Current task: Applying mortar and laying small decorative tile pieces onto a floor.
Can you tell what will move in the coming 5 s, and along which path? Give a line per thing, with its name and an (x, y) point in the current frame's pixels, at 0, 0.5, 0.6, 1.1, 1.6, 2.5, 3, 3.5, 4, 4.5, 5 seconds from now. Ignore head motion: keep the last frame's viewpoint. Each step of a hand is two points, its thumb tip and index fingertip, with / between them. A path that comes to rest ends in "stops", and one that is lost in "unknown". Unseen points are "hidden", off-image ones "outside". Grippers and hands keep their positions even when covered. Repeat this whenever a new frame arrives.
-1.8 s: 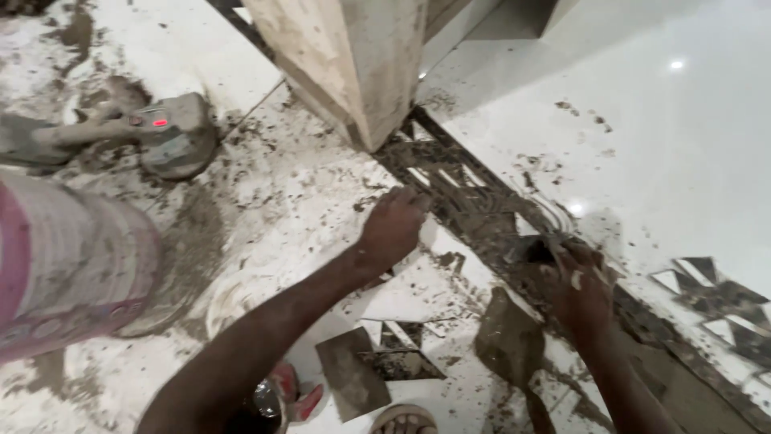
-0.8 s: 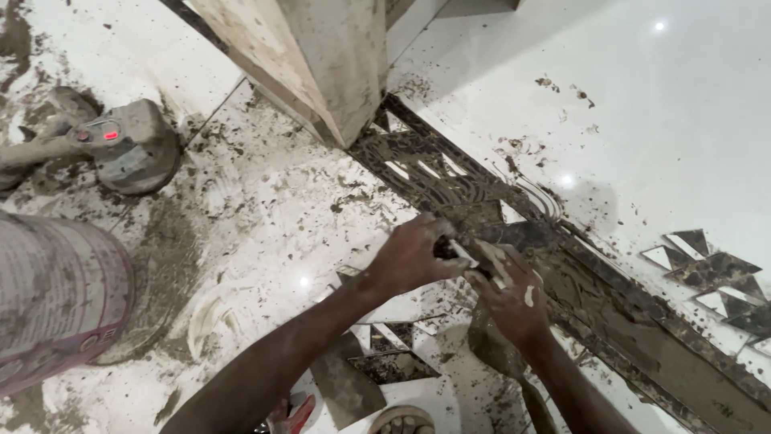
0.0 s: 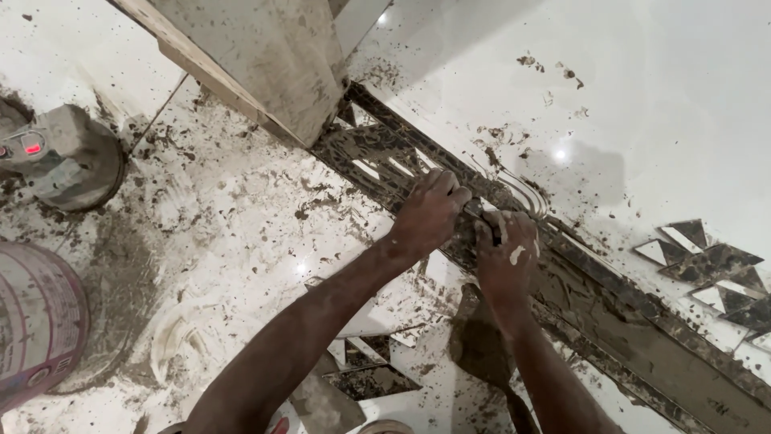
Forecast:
left hand: (449, 206)/(458, 195) (448, 209)/(458, 192) (449, 209)/(458, 192) (449, 205)/(454, 190) (457, 218)/(461, 200) (467, 233)/(460, 202) (459, 224)/(458, 203) (454, 216)/(462, 200) (454, 238)/(451, 233) (453, 242)/(445, 236) (325, 262)/(329, 251)
right hand: (486, 225)/(501, 218) (481, 222)/(491, 215) (482, 221)/(492, 215) (486, 230)/(500, 215) (488, 225)/(500, 218) (489, 212)/(496, 208) (488, 218)/(497, 210) (489, 216)/(495, 215) (500, 239)/(522, 224) (503, 246)/(516, 226) (491, 257)/(502, 236)

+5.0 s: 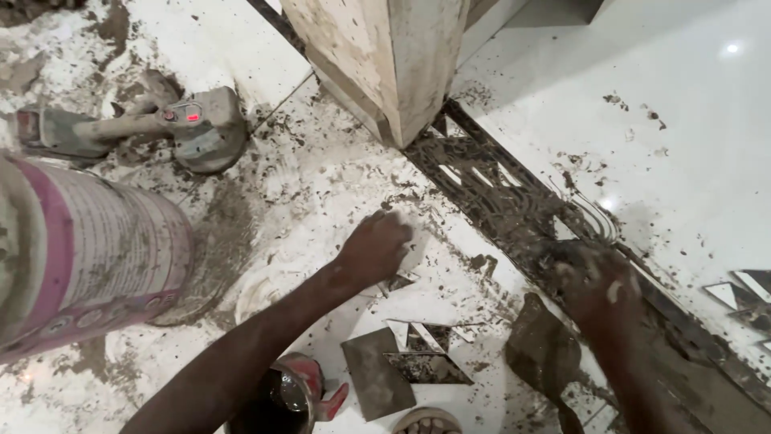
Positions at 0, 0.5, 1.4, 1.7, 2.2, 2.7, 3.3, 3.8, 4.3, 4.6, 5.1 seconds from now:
narrow white tile strip: (383, 288) (405, 271) (535, 223) (538, 225) (538, 224) (539, 228) (527, 224) stops
left hand: (404, 248)/(408, 240) (382, 268)/(384, 262) (508, 209)/(517, 204) (509, 211)/(521, 204) (516, 212)/(522, 209) (515, 218)/(520, 212) (488, 214)/(489, 207) (390, 277)/(391, 263) (393, 276)/(392, 263) (394, 275)/(394, 261) (383, 279)/(383, 263)
right hand: (562, 267)/(575, 250) (422, 277)/(421, 266) (555, 245)/(565, 235) (562, 246)/(574, 232) (558, 242)/(561, 239) (556, 236)/(557, 238) (560, 247)/(567, 244) (580, 299)/(580, 287) (552, 290)/(549, 277) (532, 265)/(540, 234) (501, 292)/(499, 281)

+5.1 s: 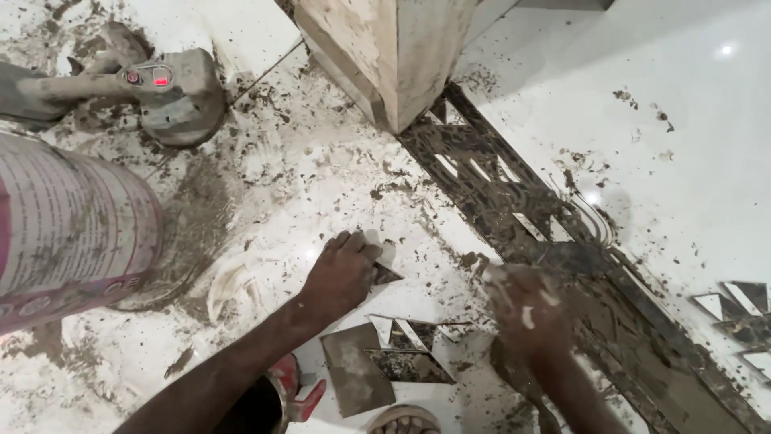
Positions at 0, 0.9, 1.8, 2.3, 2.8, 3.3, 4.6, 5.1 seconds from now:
dark triangular tile piece: (385, 275) (487, 248) (521, 232) (519, 234) (518, 234) (514, 230) (514, 230) (507, 222)
left hand: (370, 272)/(372, 255) (468, 241)/(475, 238) (478, 235)/(475, 234) (496, 229)/(504, 212) (504, 233)/(494, 223) (499, 221)/(501, 202) (497, 220)/(510, 209) (489, 205)/(497, 189)
right hand: (494, 293)/(493, 281) (504, 265)/(494, 247) (539, 243)/(536, 226) (539, 253)/(537, 228) (536, 260)/(536, 234) (528, 247)/(533, 228) (504, 231)/(524, 221) (511, 233)/(523, 224)

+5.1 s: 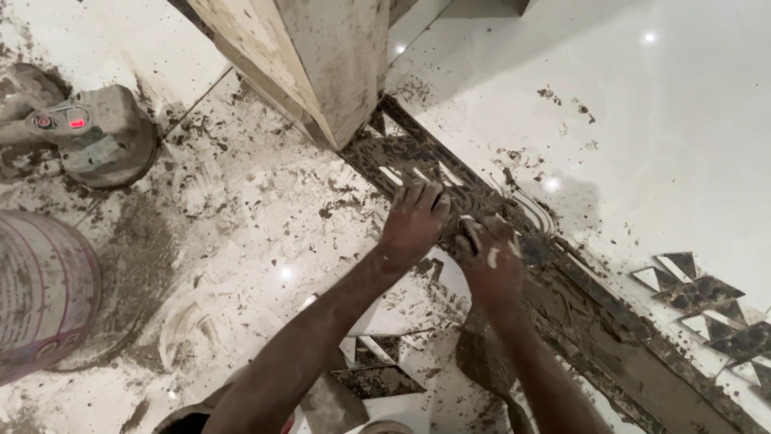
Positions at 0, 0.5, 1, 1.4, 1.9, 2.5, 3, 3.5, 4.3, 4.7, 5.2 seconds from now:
dark triangular tile piece: (458, 227) (466, 228) (466, 228) (461, 226) (459, 232) (471, 239) stops
left hand: (439, 212)/(445, 195) (433, 224)/(438, 193) (430, 235)/(444, 197) (444, 210)/(453, 205) (446, 217)/(454, 212) (442, 219)/(450, 211) (444, 221)/(451, 211) (443, 229)/(445, 221) (460, 258)/(451, 240) (455, 245)/(448, 230) (456, 235)/(459, 225)
right hand: (460, 238)/(472, 227) (487, 223)/(479, 204) (490, 226)/(481, 202) (458, 239)/(477, 220) (463, 234)/(471, 221) (479, 239)/(489, 226) (477, 213)/(493, 192) (503, 224)/(507, 219) (515, 278)/(507, 228) (503, 282)/(498, 233) (511, 287)/(502, 233)

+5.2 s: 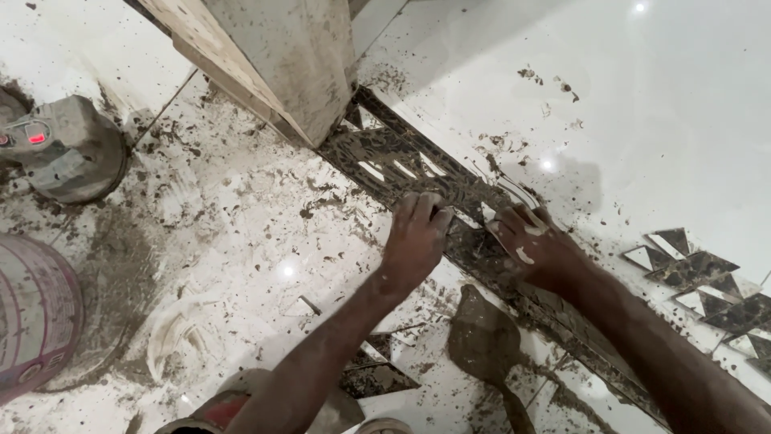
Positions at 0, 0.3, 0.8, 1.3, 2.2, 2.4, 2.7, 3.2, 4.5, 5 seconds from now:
white triangular tile piece: (299, 309) (299, 309) (299, 309) (299, 309) (299, 309) (299, 309) (299, 309) hidden (436, 217) (434, 220)
left hand: (441, 225)/(444, 214) (434, 223)/(446, 209) (442, 226)/(446, 215) (461, 224)/(448, 213) (460, 232)/(440, 215) (460, 232)/(440, 214) (457, 233)/(438, 218) (314, 298)/(310, 268) (415, 209)/(432, 203) (413, 208)/(432, 203)
right hand: (503, 272)/(489, 218) (503, 263)/(486, 225) (504, 261)/(487, 230) (506, 260)/(489, 232) (506, 259)/(494, 238) (505, 258)/(492, 236) (503, 260)/(489, 234) (447, 322)/(443, 296) (446, 235)/(462, 226) (448, 236)/(461, 228)

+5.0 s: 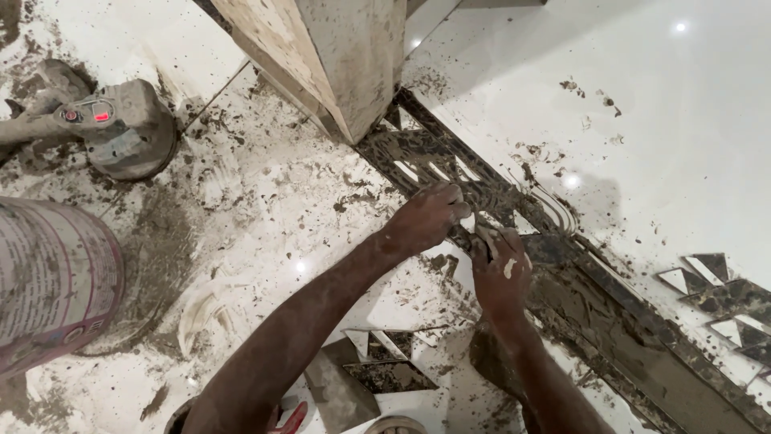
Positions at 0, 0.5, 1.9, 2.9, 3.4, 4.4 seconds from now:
left hand: (445, 210)/(464, 207) (448, 210)/(458, 214) (452, 208)/(457, 211) (447, 218)/(466, 205) (450, 230)/(464, 216) (454, 234)/(462, 221)
right hand: (478, 241)/(493, 234) (475, 240)/(491, 232) (473, 255)/(475, 242) (483, 261)/(486, 226) (482, 268)/(483, 252) (482, 285)/(484, 259)

